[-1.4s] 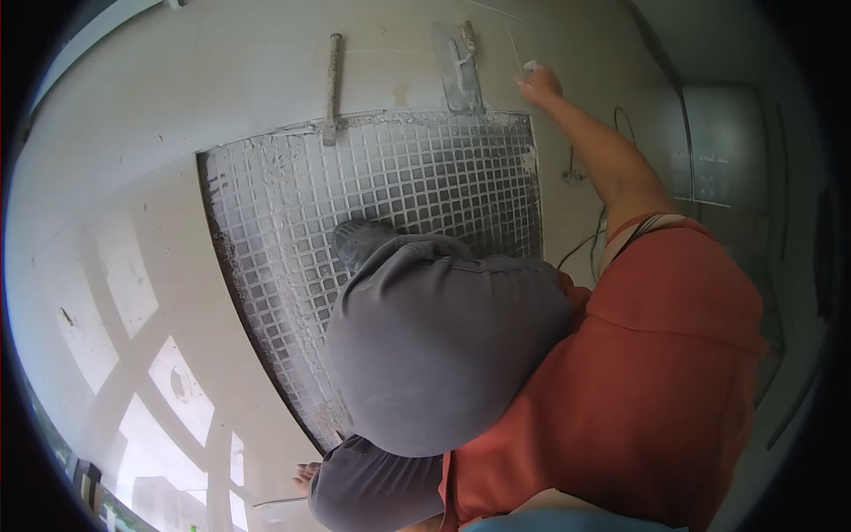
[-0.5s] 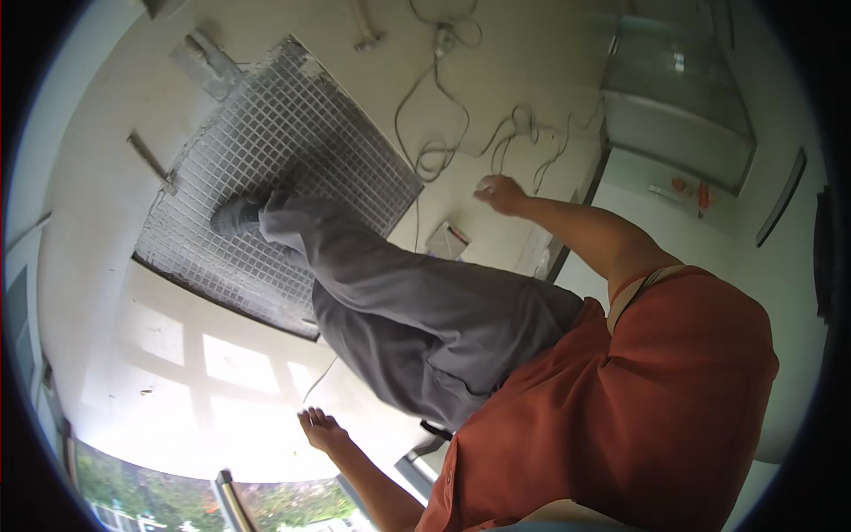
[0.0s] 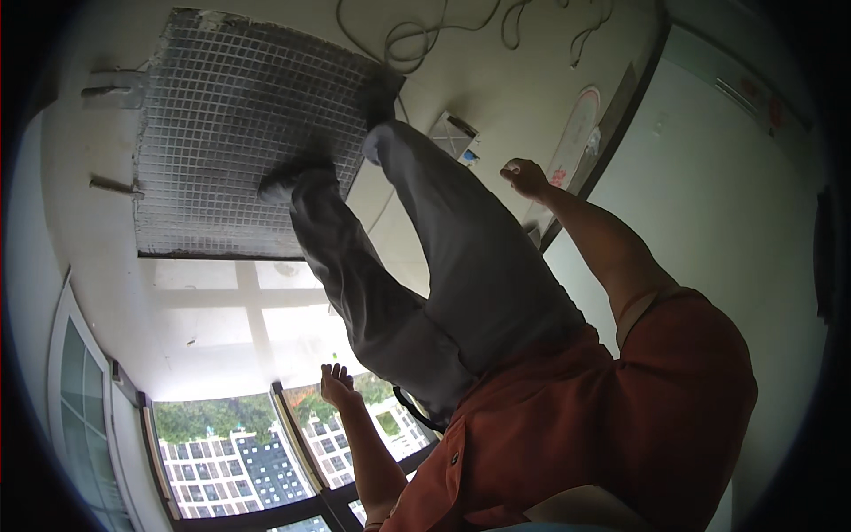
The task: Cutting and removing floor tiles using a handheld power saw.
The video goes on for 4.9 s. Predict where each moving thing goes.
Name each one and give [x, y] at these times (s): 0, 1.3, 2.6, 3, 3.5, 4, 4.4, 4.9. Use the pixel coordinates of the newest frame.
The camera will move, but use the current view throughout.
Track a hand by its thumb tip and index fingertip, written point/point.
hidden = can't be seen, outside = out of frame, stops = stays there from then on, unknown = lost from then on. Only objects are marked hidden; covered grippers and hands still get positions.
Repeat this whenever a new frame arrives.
blue and gray handheld power saw: [455, 140] [461, 159] [103, 277] [112, 295] [129, 330] [123, 339] [109, 342] [114, 335]
dark power cord of the saw: [402, 106] [402, 106] hidden [113, 216] [119, 228] [83, 256] [41, 238] [37, 263]
left hand: [321, 365]/[327, 364] [320, 399]/[329, 404] [398, 312]/[406, 305] [350, 236]/[363, 223] [296, 265]/[296, 247] [107, 323]/[119, 309] [61, 250]/[64, 237] [29, 334]/[35, 308]
right hand: [500, 175]/[505, 174] [485, 169]/[481, 173] [95, 372]/[86, 350] [111, 368]/[111, 362] [137, 389]/[138, 387] [137, 389]/[137, 376] [126, 384]/[123, 373] [129, 376]/[129, 372]

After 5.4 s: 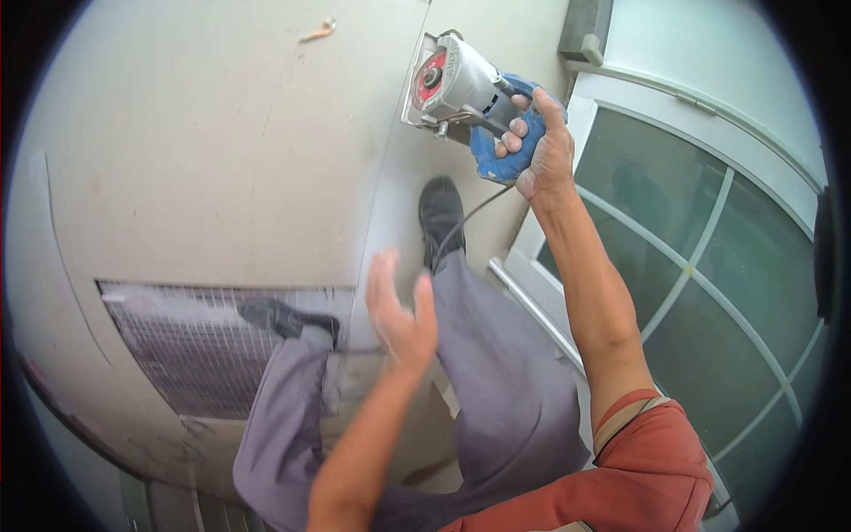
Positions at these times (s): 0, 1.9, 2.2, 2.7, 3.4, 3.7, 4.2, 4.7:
blue and gray handheld power saw: [476, 104] hidden hidden [567, 49] [535, 29] [521, 21] outside outside
dark power cord of the saw: [463, 221] [505, 145] [510, 152] [513, 150] [515, 170] [491, 143] [489, 114] [486, 107]
left hand: [423, 280]/[392, 255] [489, 204]/[487, 190] [493, 205]/[492, 190] [491, 210]/[493, 196] [486, 224]/[482, 215] [469, 206]/[463, 186] [465, 188]/[463, 180] [462, 185]/[461, 176]

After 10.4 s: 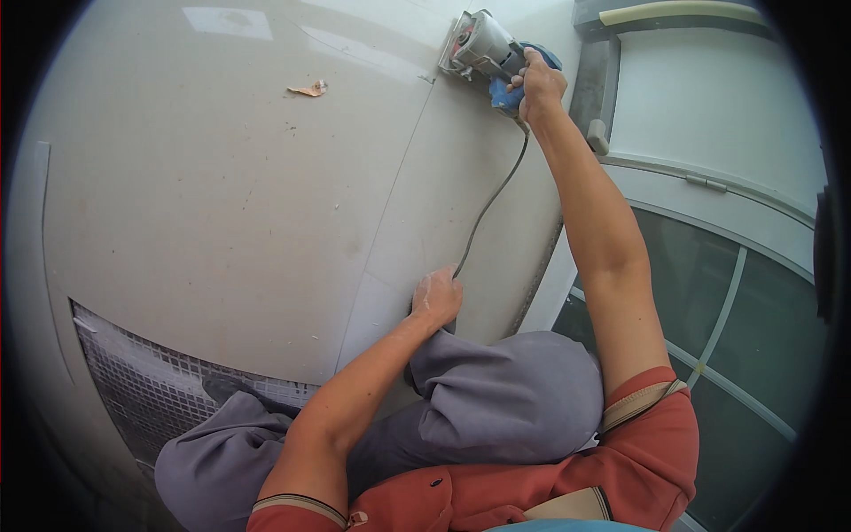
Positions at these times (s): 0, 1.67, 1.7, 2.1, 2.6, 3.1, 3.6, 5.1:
blue and gray handheld power saw: [492, 53] [487, 66] [487, 67] [486, 70] [481, 68] [476, 70] [477, 75] [470, 91]
dark power cord of the saw: [487, 205] [483, 212] [484, 213] [492, 222] [484, 241] stops
left hand: [455, 282]/[452, 271] [455, 282]/[454, 271] [455, 283]/[454, 271] [461, 293]/[457, 288] [498, 175]/[494, 121] [513, 128]/[507, 83] [518, 135]/[509, 97] [510, 155]/[502, 117]
right hand: [526, 49]/[525, 62] [522, 61]/[523, 76] [523, 62]/[524, 77] [524, 67]/[522, 80] [520, 68]/[515, 82] [519, 73]/[513, 85] [520, 82]/[512, 94] [514, 98]/[510, 113]

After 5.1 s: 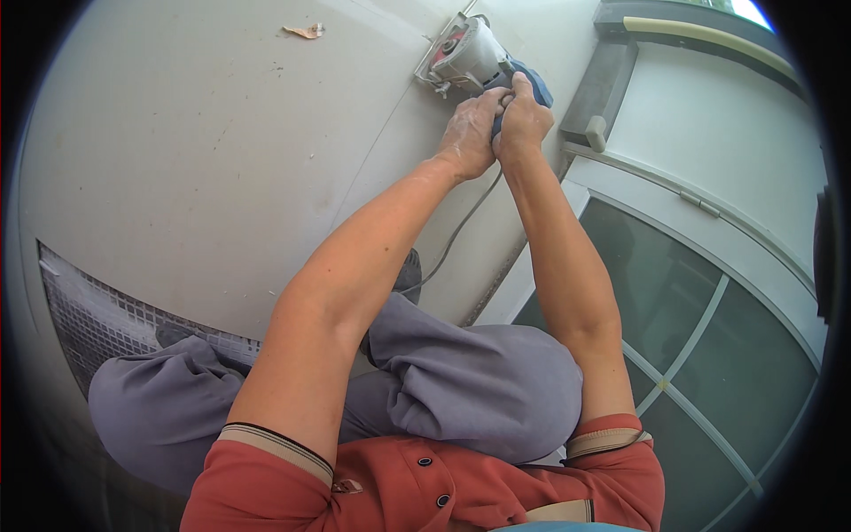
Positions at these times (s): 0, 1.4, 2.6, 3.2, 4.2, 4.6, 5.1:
blue and gray handheld power saw: [475, 60] [466, 75] [459, 89] [454, 96] [448, 109] [446, 110] [442, 116]
left hand: [503, 131]/[503, 92] [496, 148]/[492, 107] [485, 164]/[483, 124] [481, 171]/[480, 131] [474, 184]/[476, 145] [472, 188]/[472, 149] [469, 193]/[470, 155]
right hand: [519, 75]/[512, 89] [508, 91]/[499, 105] [499, 107]/[488, 119] [495, 115]/[485, 126] [491, 127]/[479, 147] [489, 130]/[476, 150] [483, 137]/[475, 148]

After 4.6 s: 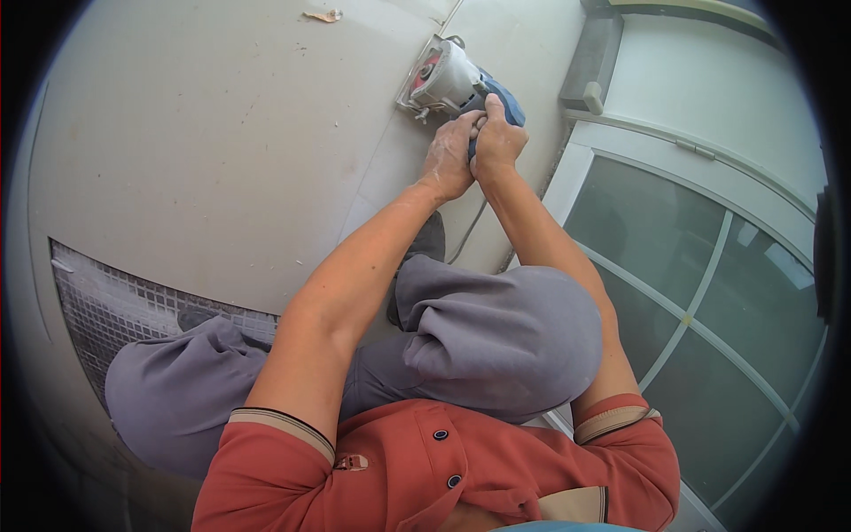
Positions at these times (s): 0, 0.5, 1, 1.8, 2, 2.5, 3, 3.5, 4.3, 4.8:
blue and gray handheld power saw: [453, 81] [450, 86] [449, 89] [449, 99] [448, 97] [445, 112] [444, 116] [440, 122] [435, 130] [433, 133]
left hand: [483, 150]/[481, 114] [481, 155]/[480, 119] [479, 158]/[476, 121] [478, 163]/[473, 128] [475, 166]/[471, 129] [472, 180]/[470, 145] [471, 185]/[466, 149] unknown
right hand: [494, 96]/[484, 114] [489, 103]/[483, 113] [487, 105]/[479, 117] [485, 109]/[476, 125] [482, 110]/[474, 127] [482, 128]/[473, 145] [480, 131]/[469, 148] unknown

